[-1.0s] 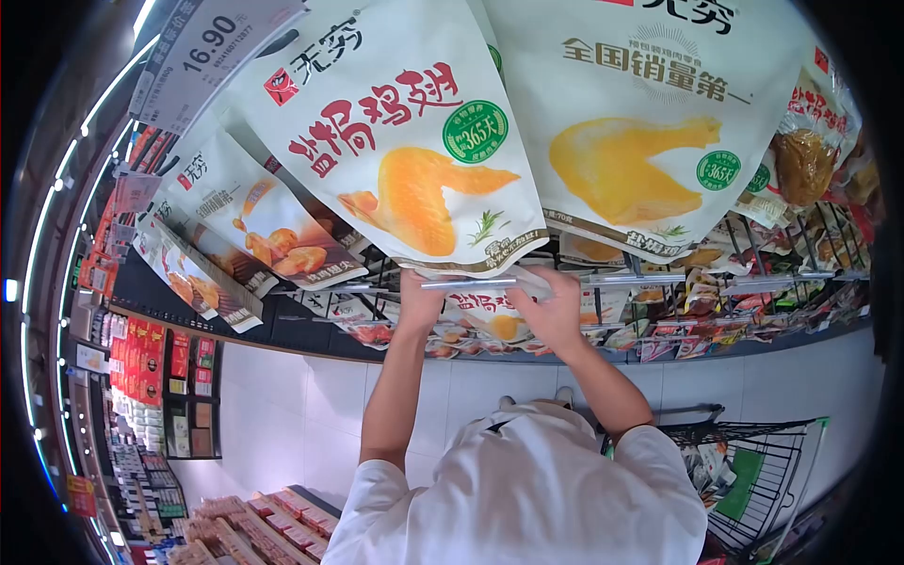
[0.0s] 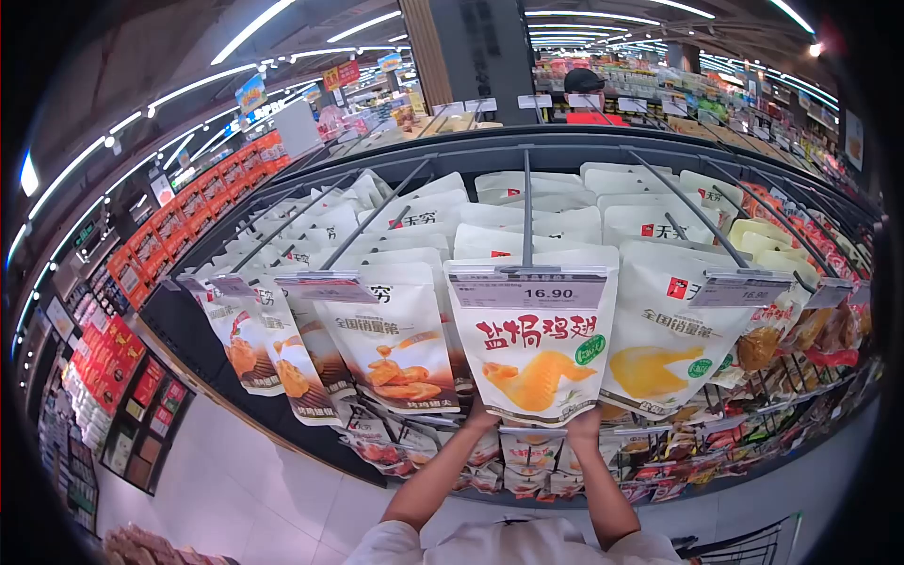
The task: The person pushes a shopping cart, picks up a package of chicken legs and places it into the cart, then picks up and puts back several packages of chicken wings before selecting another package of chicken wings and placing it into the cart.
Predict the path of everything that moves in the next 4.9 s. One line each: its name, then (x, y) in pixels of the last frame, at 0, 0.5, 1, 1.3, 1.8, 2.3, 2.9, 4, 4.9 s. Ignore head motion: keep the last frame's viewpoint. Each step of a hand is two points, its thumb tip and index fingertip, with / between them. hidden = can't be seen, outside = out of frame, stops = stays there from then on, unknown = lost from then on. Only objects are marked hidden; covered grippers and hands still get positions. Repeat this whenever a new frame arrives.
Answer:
left hand: (507, 395)/(502, 377) (498, 414)/(489, 399) (521, 488)/(526, 475) (523, 474)/(525, 462) (466, 554)/(466, 552) outside outside outside outside
right hand: (560, 405)/(566, 390) (569, 443)/(580, 422) (576, 538)/(577, 533) outside outside outside outside outside outside

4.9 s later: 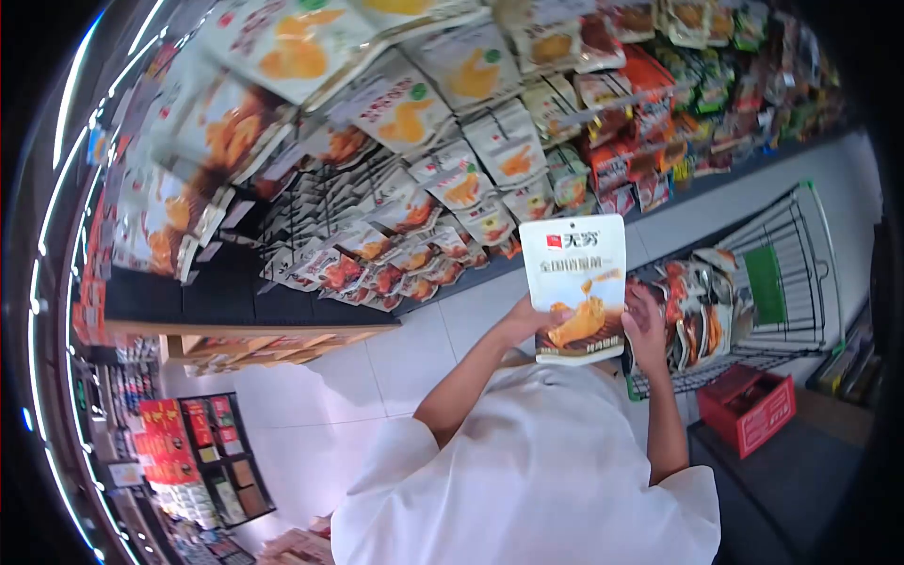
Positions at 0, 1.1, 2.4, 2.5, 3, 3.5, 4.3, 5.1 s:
white and brown roasted chicken wing pouch: (575, 288) (376, 349) (327, 294) (316, 281) (284, 221) (275, 223) (279, 224) (292, 229)
left hand: (571, 314)/(568, 286) (354, 365)/(356, 353) (302, 287)/(309, 282) (292, 277)/(299, 272) (256, 223)/(260, 216) (243, 231)/(243, 223) (242, 229)/(242, 219) (248, 218)/(245, 216)
right hand: (628, 312)/(633, 290) (395, 370)/(403, 354) (322, 264)/(328, 266) (311, 253)/(319, 255) (281, 200)/(290, 200) (267, 198)/(264, 187) (261, 198)/(265, 189) (305, 181)/(303, 171)

